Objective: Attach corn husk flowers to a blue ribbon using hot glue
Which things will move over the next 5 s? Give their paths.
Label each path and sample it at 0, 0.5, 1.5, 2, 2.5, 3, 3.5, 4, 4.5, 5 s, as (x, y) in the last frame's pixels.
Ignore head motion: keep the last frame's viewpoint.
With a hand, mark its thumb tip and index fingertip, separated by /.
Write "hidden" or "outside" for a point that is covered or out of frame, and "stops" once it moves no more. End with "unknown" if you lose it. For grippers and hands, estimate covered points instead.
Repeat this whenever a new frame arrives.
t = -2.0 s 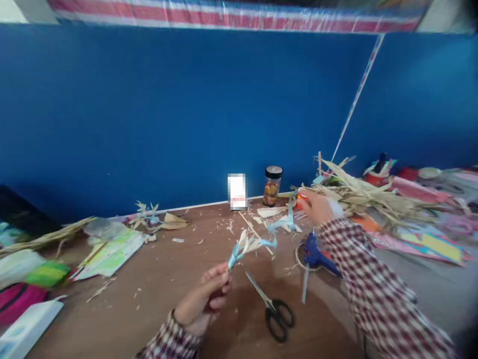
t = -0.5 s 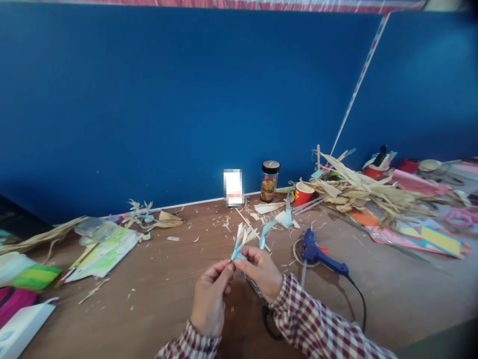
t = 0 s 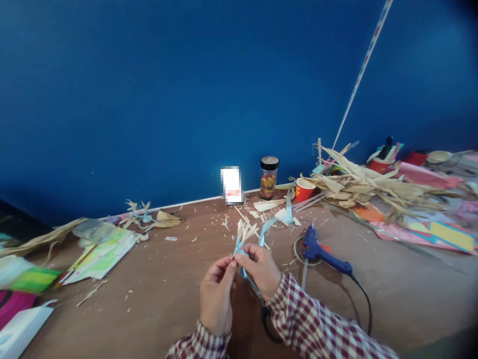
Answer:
corn husk flower on wire stem: (242, 238) (245, 237) (242, 238) (239, 237) (239, 238) (232, 239) stops

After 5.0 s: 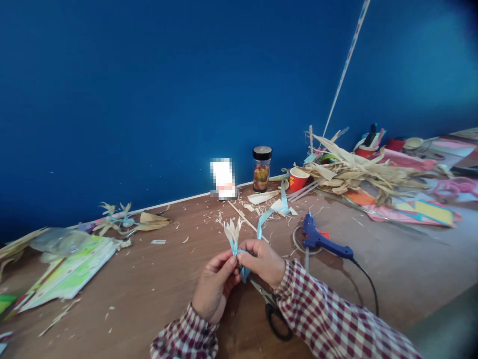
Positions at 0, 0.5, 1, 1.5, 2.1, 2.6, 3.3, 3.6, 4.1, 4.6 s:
corn husk flower on wire stem: (233, 236) (231, 238) (230, 240) (233, 236) (229, 237) (215, 237) (214, 235) (208, 234) (226, 242) (230, 243)
light blue ribbon: (261, 224) (260, 224) (260, 225) (259, 227) (259, 227) (251, 250) (240, 245) (242, 247) (248, 257) (265, 233)
left hand: (236, 259)/(236, 251) (234, 257)/(233, 255) (230, 253)/(233, 247) (237, 258)/(234, 257) (233, 261)/(231, 265) (218, 260)/(217, 265) (219, 259)/(218, 262) (213, 256)/(211, 257) (228, 268)/(227, 274) (230, 269)/(229, 275)
right hand: (235, 254)/(236, 259) (233, 258)/(236, 263) (234, 258)/(236, 263) (236, 255)/(239, 259) (233, 258)/(234, 262) (260, 248)/(253, 248) (240, 250)/(235, 241) (249, 249)/(243, 247) (238, 241)/(242, 234) (229, 248)/(234, 239)

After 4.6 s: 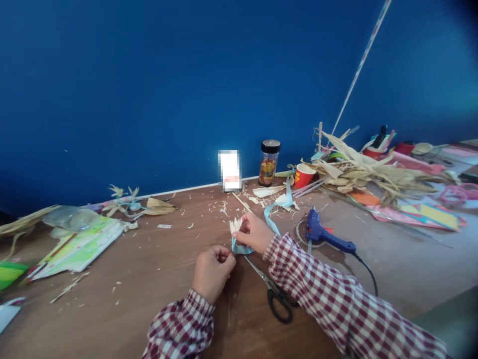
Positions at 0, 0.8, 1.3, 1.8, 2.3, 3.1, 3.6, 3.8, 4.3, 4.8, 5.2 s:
corn husk flower on wire stem: (235, 230) (225, 237) (224, 236) (228, 233) (224, 231) (213, 226) (219, 227) stops
light blue ribbon: (270, 222) (271, 219) (274, 224) (275, 224) (274, 225) (276, 228) (279, 231) stops
left hand: (234, 254)/(233, 260) (232, 264)/(236, 263) (227, 244)/(223, 254) (233, 240)/(227, 242) (226, 243)/(226, 236) (218, 238)/(214, 234) (225, 240)/(224, 235) (225, 241)/(224, 238) (229, 243)/(225, 237) stops
right hand: (234, 234)/(239, 226) (237, 243)/(237, 232) (237, 250)/(235, 244) (238, 246)/(237, 245) (237, 238)/(234, 239) (234, 237)/(233, 248) (230, 242)/(232, 252) (230, 242)/(232, 251) (231, 244)/(233, 252) (229, 246)/(234, 251) (231, 243)/(235, 250)

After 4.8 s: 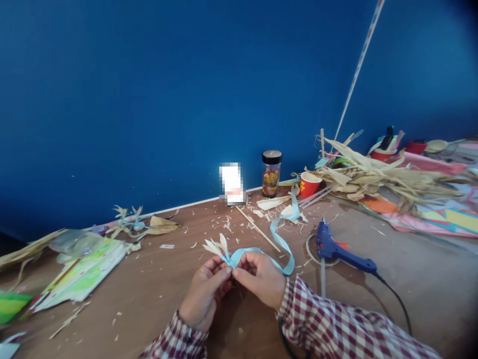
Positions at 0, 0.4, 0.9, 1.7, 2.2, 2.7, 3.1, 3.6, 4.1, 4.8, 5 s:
corn husk flower on wire stem: (222, 251) (223, 251) (223, 254) (222, 256) (222, 255) (222, 256) (222, 253) (228, 256) (222, 272) (218, 274) (218, 273)
light blue ribbon: (288, 252) (289, 253) (289, 253) (289, 255) (289, 255) (290, 255) (289, 252) (280, 267) (279, 272) stops
right hand: (233, 271)/(239, 276) (236, 266)/(240, 274) (238, 268)/(240, 275) (236, 271)/(241, 277) (237, 270)/(241, 276) (240, 262)/(240, 272) (246, 265)/(243, 264) (244, 298)/(243, 291) (238, 311)/(238, 303) (302, 337)/(294, 313) (329, 277)/(322, 267)

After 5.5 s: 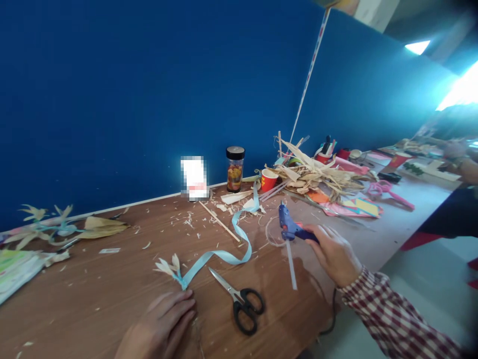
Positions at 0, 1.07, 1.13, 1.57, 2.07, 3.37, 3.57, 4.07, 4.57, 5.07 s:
corn husk flower on wire stem: (173, 270) (173, 274) (173, 274) (173, 274) (173, 274) (178, 267) (177, 267) (179, 268) (178, 258) (181, 258)
light blue ribbon: (239, 260) (239, 260) (239, 260) (239, 260) (239, 260) (230, 266) (236, 229) (238, 230) stops
blue hot glue gun: (291, 227) (279, 230) (272, 236) (276, 234) (273, 242) (245, 258) (238, 262) (239, 265) (242, 263) (231, 265)
thin corn husk strip: hidden (215, 244) (215, 244) (176, 226) (156, 238) stops
left hand: (190, 320)/(196, 304) (185, 284)/(179, 252) (196, 279)/(188, 245) (165, 260)/(172, 250) (136, 231)/(133, 216) (179, 281)/(170, 291) (172, 314)/(165, 323) (166, 305)/(166, 306) (175, 284)/(172, 298) (186, 277)/(180, 291)
right hand: (310, 239)/(303, 229) (294, 249)/(284, 236) (289, 255)/(278, 242) (291, 253)/(281, 240) (289, 260)/(280, 245) (247, 281)/(242, 268) (240, 283)/(236, 267) (242, 287)/(236, 269) (245, 285)/(238, 266) (237, 268)/(235, 287)

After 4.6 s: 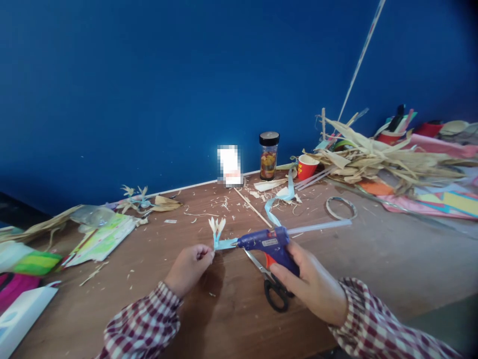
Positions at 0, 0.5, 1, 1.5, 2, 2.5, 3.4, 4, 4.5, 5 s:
blue hot glue gun: (273, 244) (262, 244) (258, 241) (253, 244) (252, 245) (251, 246) (256, 244) stops
left hand: (215, 252)/(212, 263) (223, 248)/(219, 259) stops
right hand: (275, 264)/(269, 247) (267, 248)/(265, 265) (263, 246)/(252, 258) (260, 249)/(250, 263) (258, 250)/(251, 264) (258, 250)/(256, 267) (262, 249)/(259, 266) (260, 253)/(260, 268) stops

